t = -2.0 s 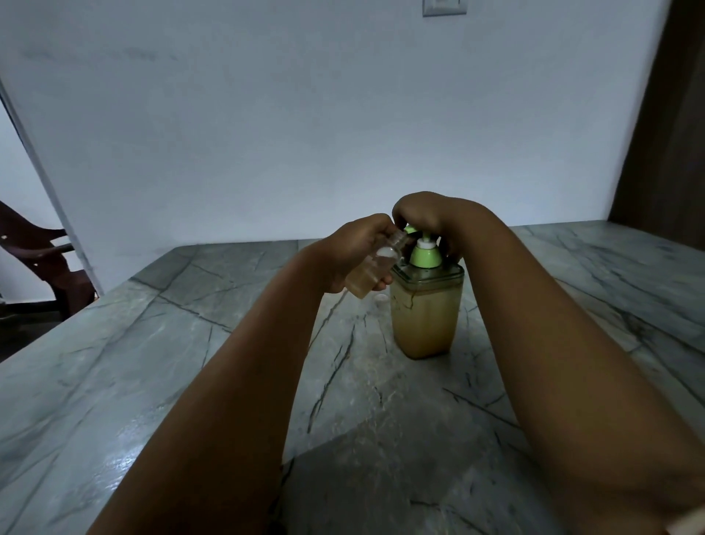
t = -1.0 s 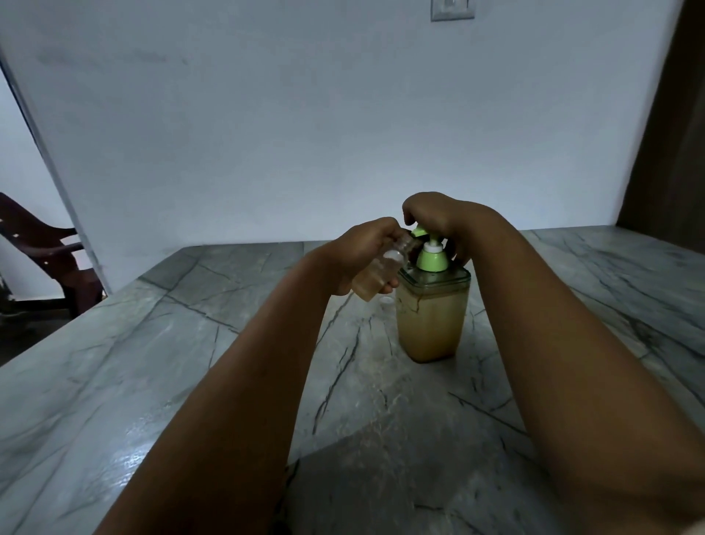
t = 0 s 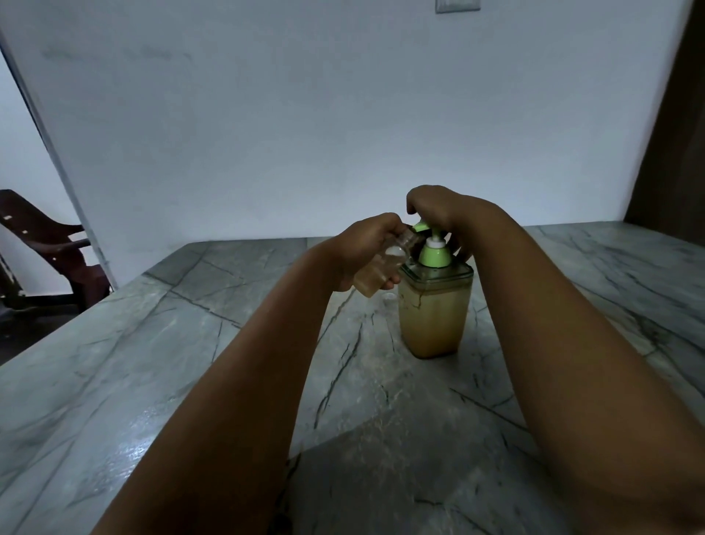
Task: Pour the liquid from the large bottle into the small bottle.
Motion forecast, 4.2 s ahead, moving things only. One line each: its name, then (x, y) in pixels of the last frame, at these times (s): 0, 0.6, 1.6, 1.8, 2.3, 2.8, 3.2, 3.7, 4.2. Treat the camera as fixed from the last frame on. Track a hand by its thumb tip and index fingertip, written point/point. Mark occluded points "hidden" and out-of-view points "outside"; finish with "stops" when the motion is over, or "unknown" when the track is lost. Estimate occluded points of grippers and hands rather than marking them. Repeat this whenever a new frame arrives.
right hand: (425, 212)/(426, 215) (414, 210)/(422, 224) (423, 224)/(423, 230) (414, 207)/(415, 218) (412, 209)/(415, 224) (413, 211)/(419, 226) (419, 213)/(421, 224) (415, 213)/(419, 225) (413, 215)/(415, 222)

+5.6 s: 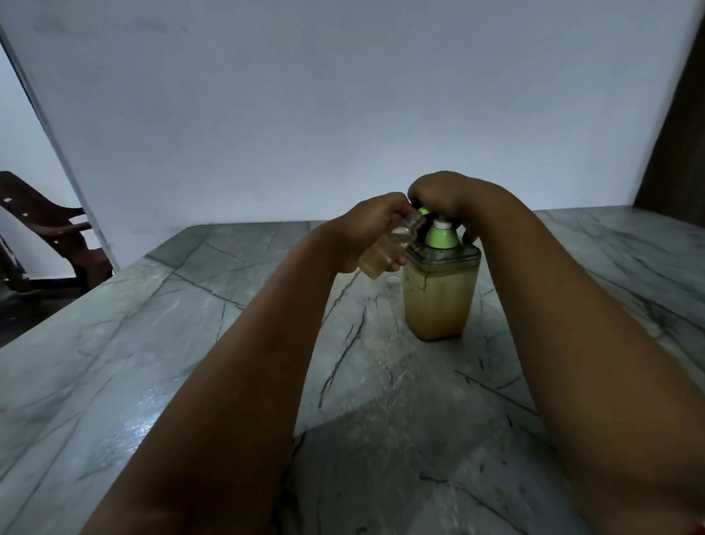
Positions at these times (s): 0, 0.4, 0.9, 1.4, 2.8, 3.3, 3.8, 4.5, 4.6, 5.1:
right hand: (427, 201)/(425, 208) (424, 199)/(426, 207) (420, 195)/(424, 209) (415, 191)/(421, 206) (423, 191)/(426, 202) (424, 197)/(425, 204) (427, 195)/(427, 200) (429, 203)/(429, 202) (427, 193)/(431, 203) (421, 197)/(422, 208)

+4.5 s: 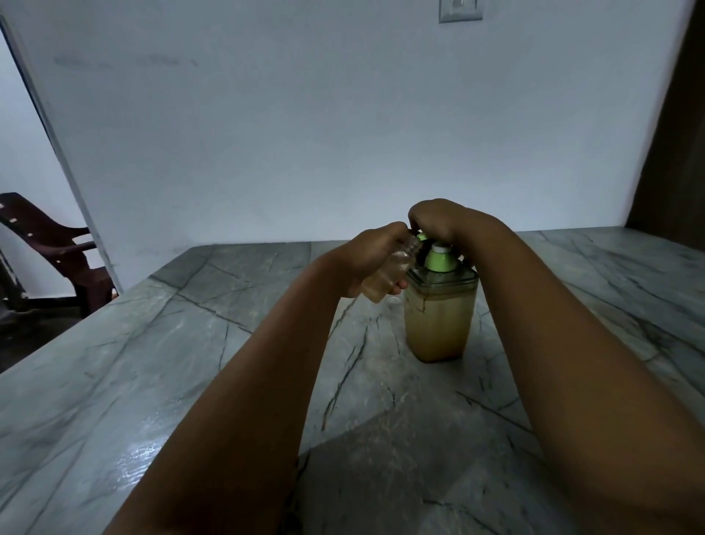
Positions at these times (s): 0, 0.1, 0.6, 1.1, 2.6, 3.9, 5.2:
right hand: (427, 227)/(428, 227) (426, 218)/(430, 227) (420, 222)/(421, 232) (417, 227)/(419, 242) (423, 225)/(425, 235) (419, 208)/(416, 218) (419, 218)/(420, 228)

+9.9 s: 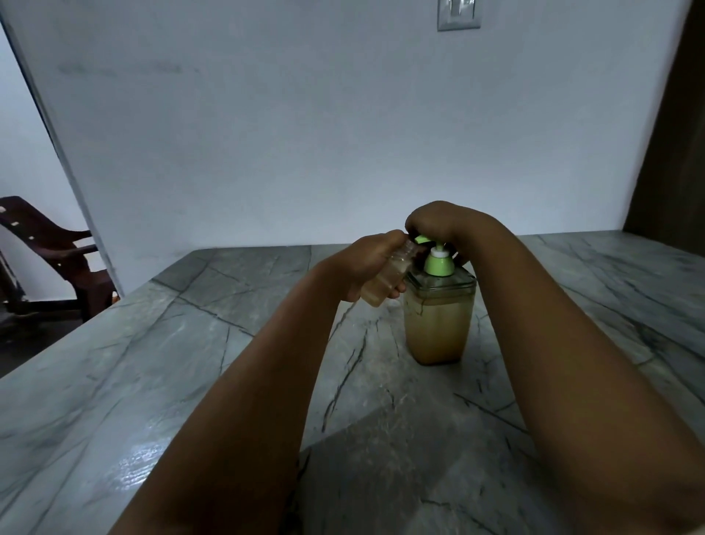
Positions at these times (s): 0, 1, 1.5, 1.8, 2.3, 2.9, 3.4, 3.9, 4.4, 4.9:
small clear bottle with amber liquid: (389, 275) (397, 276) (400, 273) (397, 268) (395, 265) (387, 270) (391, 265) (388, 264) (374, 245) (339, 264)
left hand: (404, 238)/(415, 257) (405, 237)/(418, 256) (405, 237)/(419, 257) (405, 238)/(421, 254) (404, 237)/(420, 253) (406, 238)/(418, 258) (406, 238)/(419, 258) (406, 239)/(418, 258) (383, 222)/(410, 241) (350, 262)/(347, 254)
right hand: (420, 232)/(423, 239) (425, 229)/(423, 236) (424, 232)/(424, 233) (413, 217)/(417, 233) (415, 217)/(415, 231) (413, 233)/(416, 244) (422, 232)/(422, 237) (421, 233)/(422, 232) (414, 223)/(409, 228) (415, 223)/(409, 230)

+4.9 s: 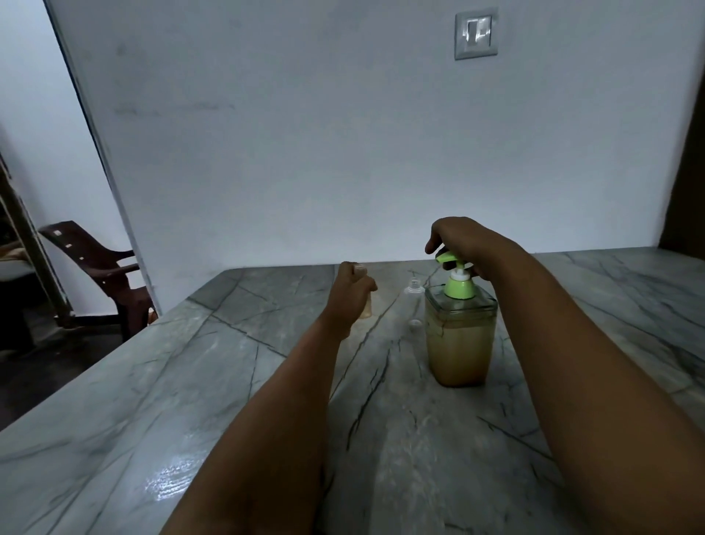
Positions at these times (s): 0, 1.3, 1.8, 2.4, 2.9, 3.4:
small clear bottle with amber liquid: (361, 293) (344, 296) stops
small clear empty bottle: (414, 302) (414, 302) (400, 284) (405, 294) stops
left hand: (372, 284)/(369, 276) (411, 276)/(372, 253) (411, 278)/(411, 278) (425, 291)/(430, 292) (432, 286)/(435, 296) (434, 289)/(435, 297)

